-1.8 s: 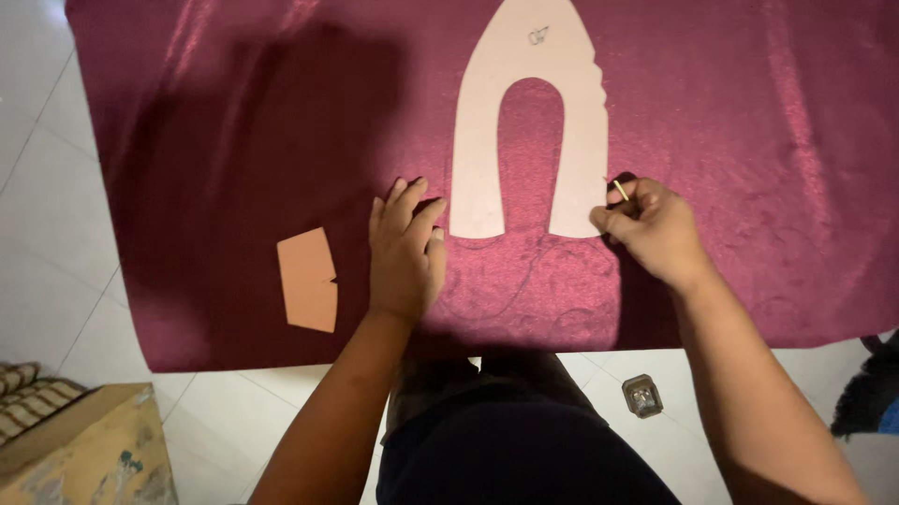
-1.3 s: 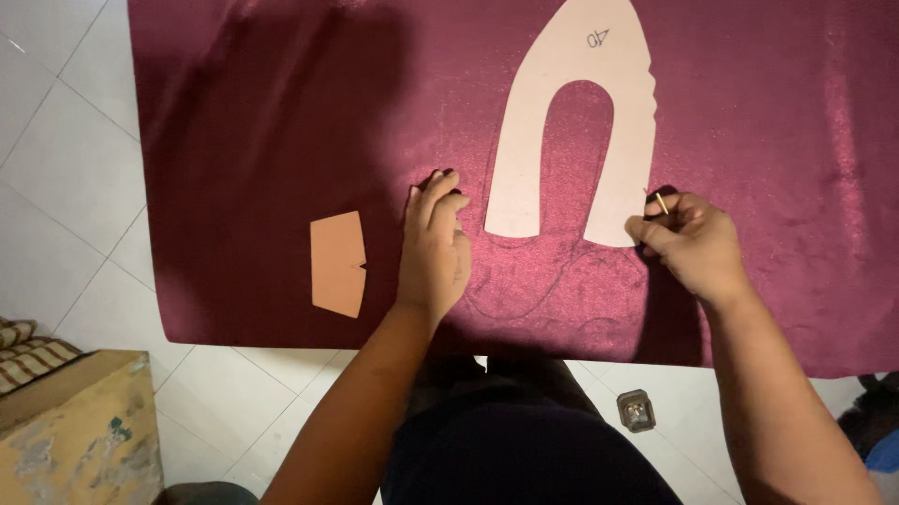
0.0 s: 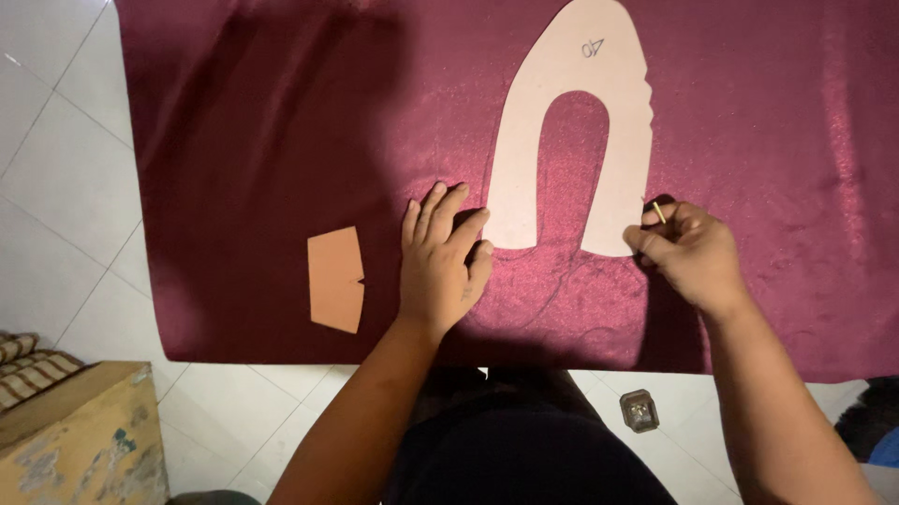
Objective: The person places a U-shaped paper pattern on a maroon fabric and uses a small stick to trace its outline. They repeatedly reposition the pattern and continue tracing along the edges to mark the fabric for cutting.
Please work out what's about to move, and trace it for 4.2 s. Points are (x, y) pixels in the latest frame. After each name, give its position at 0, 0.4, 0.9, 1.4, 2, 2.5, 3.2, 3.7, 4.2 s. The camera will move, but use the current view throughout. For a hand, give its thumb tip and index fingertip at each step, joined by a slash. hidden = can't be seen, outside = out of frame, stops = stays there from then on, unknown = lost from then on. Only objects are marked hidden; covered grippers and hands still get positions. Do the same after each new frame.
U-shaped paper pattern marked 40: (582, 77) (608, 43) (618, 33) (655, 14) (664, 11) (661, 24) (601, 47) (585, 42) (576, 45)
thin yellow marking stick: (659, 213) (713, 194) (749, 188) (853, 53) outside (896, 67) (756, 108) (719, 101) (703, 111)
left hand: (487, 246)/(483, 215) (516, 229)/(504, 194) (527, 219)/(515, 184) (569, 217)/(551, 166) (582, 226)/(566, 171) (578, 263)/(567, 196) (499, 267)/(491, 213) (474, 254)/(463, 204) (475, 259)/(482, 214)
right hand: (632, 233)/(644, 225) (681, 217)/(692, 207) (712, 211)/(721, 205) (821, 75)/(828, 37) (830, 79)/outside (819, 108)/(858, 31) (701, 138)/(728, 75) (673, 133)/(697, 75) (663, 139)/(688, 80)

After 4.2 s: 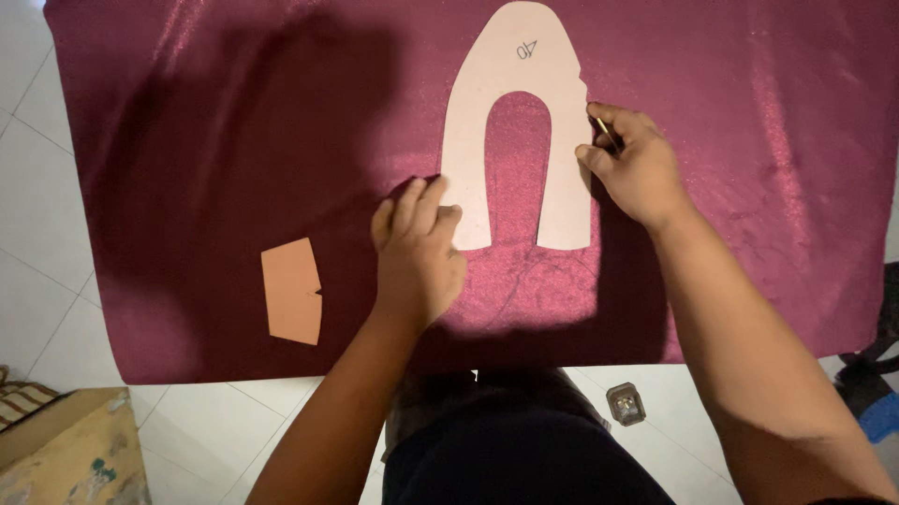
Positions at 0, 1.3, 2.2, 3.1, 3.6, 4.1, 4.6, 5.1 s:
U-shaped paper pattern marked 40: (521, 77) (427, 66) stops
thin yellow marking stick: (605, 130) (426, 153) (425, 172) (417, 134) (412, 92) (406, 44) outside (419, 2)
left hand: (449, 249)/(451, 216) (492, 197)/(468, 142) (502, 197)/(479, 157) (498, 177)/(468, 128) (498, 179)/(466, 138) (480, 165)/(446, 101) (349, 115)/(380, 88) (401, 183)/(436, 86)
right hand: (580, 152)/(594, 109) (423, 161)/(428, 173) (420, 188)/(419, 182) (414, 136)/(415, 129) (425, 155)/(416, 156) (389, 44)/(389, 41) outside outside/(401, 0)

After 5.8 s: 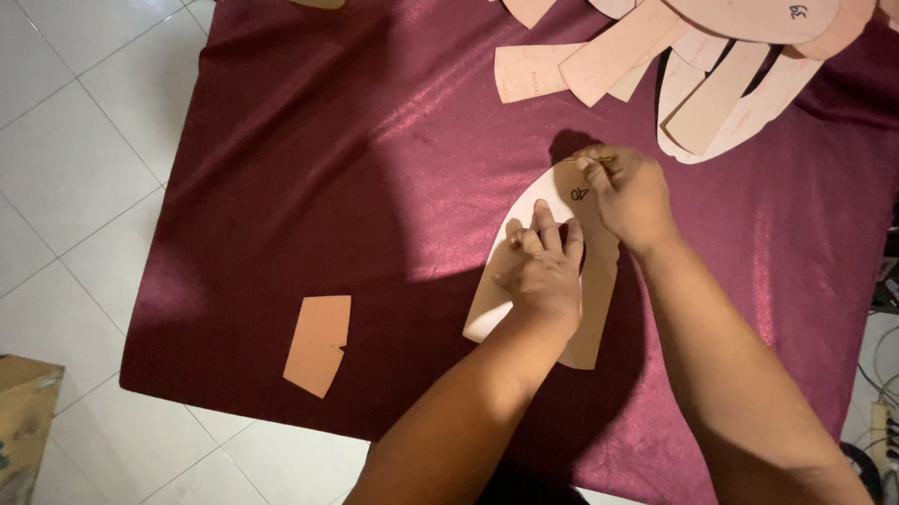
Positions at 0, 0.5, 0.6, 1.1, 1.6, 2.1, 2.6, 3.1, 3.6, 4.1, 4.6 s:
thin yellow marking stick: (596, 160) (615, 163) (606, 165) (634, 196) (631, 238) (628, 269) (633, 248) (630, 285) (629, 302) (622, 340) (626, 426)
left hand: (526, 298)/(577, 216) (506, 304)/(576, 223) (514, 306)/(574, 221) (517, 308)/(578, 224) (552, 335)/(579, 229) (563, 346)/(578, 231) (565, 350)/(578, 236) (566, 352)/(579, 238) (566, 353)/(581, 242) (565, 354)/(582, 243) (564, 361)/(572, 256)
right hand: (584, 155)/(585, 153) (599, 160)/(602, 158) (598, 161)/(600, 160) (621, 195)/(625, 195) (627, 245)/(628, 239) (630, 271)/(631, 263) (630, 242)/(632, 240) (630, 290)/(630, 283) (629, 310)/(633, 307) (620, 345)/(622, 342) (632, 440)/(628, 427)

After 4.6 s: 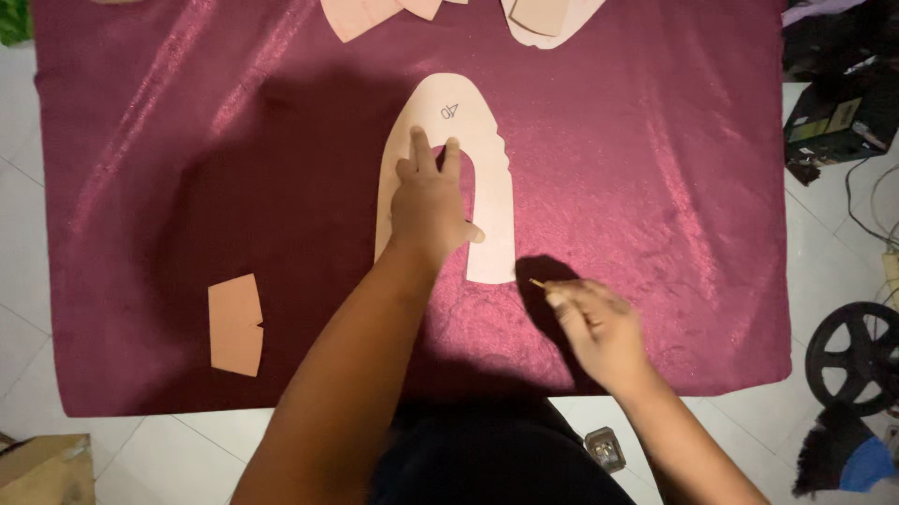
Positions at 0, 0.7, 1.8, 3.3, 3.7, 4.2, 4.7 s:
thin yellow marking stick: (549, 289) (547, 366) (372, 443) outside outside outside outside
left hand: (475, 246)/(449, 138) (505, 387)/(509, 378) (295, 413)/(291, 414) outside outside outside outside
right hand: (557, 300)/(552, 290) (567, 360)/(547, 356) (393, 465)/(386, 469) (353, 496)/(342, 486) outside outside outside

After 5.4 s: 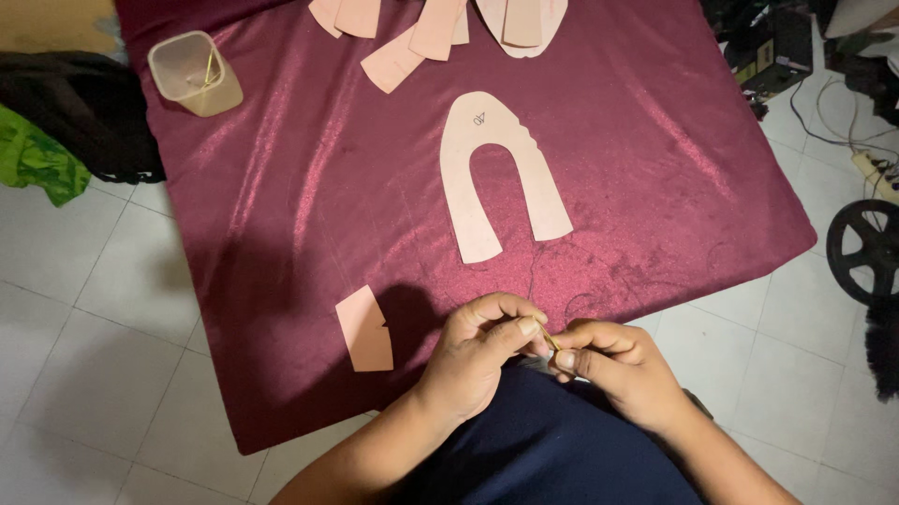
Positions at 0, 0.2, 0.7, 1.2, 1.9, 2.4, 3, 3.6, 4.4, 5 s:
thin yellow marking stick: (552, 344) (554, 337) (571, 293) (586, 158) (563, 143) (564, 161) (567, 201) (567, 210) (558, 174) (542, 149)
left hand: (528, 325)/(539, 321) (531, 316)/(540, 313) (534, 280)/(541, 277) (494, 229)/(491, 196) (499, 235)/(489, 197) (496, 235)/(490, 200) (485, 231)/(489, 202) (485, 236)/(489, 205) (491, 249)/(485, 208) (478, 238)/(481, 210)
right hand: (566, 358)/(548, 350) (571, 354)/(554, 345) (598, 313)/(583, 299) (585, 153)/(572, 153) (552, 142)/(542, 138) (550, 162)/(547, 164) (560, 203)/(557, 203) (561, 217)/(559, 219) (550, 183)/(549, 179) (539, 153)/(539, 151)

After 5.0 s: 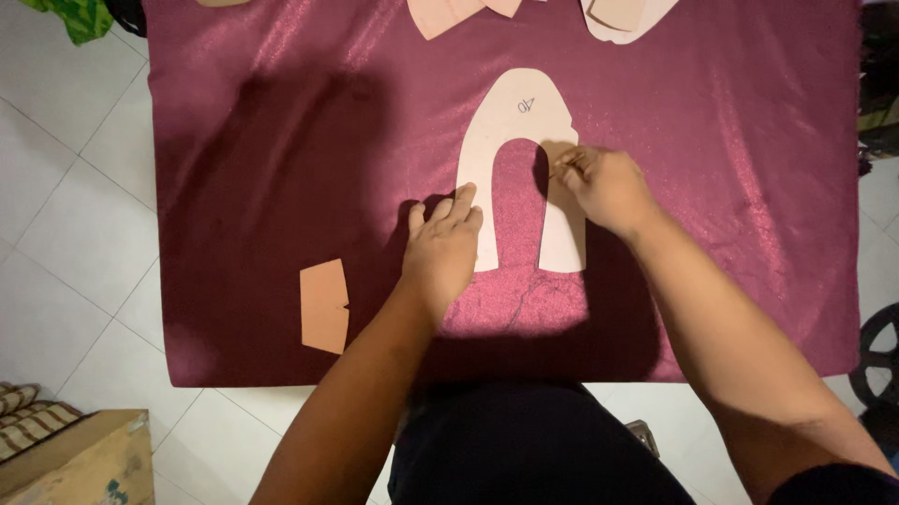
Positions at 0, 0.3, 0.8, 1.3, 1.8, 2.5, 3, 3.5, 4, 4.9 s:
thin yellow marking stick: (567, 163) (565, 132) (560, 122) (533, 117) (565, 112) (502, 196) (507, 167) (510, 164) (513, 162) (507, 188)
right hand: (562, 167)/(565, 162) (551, 133)/(555, 131) (543, 122)/(542, 119) (529, 114)/(522, 106) (546, 115)/(553, 107) (494, 200)/(498, 196) (507, 175)/(499, 168) (507, 170)/(506, 165) (510, 173)/(511, 168) (503, 192)/(507, 193)

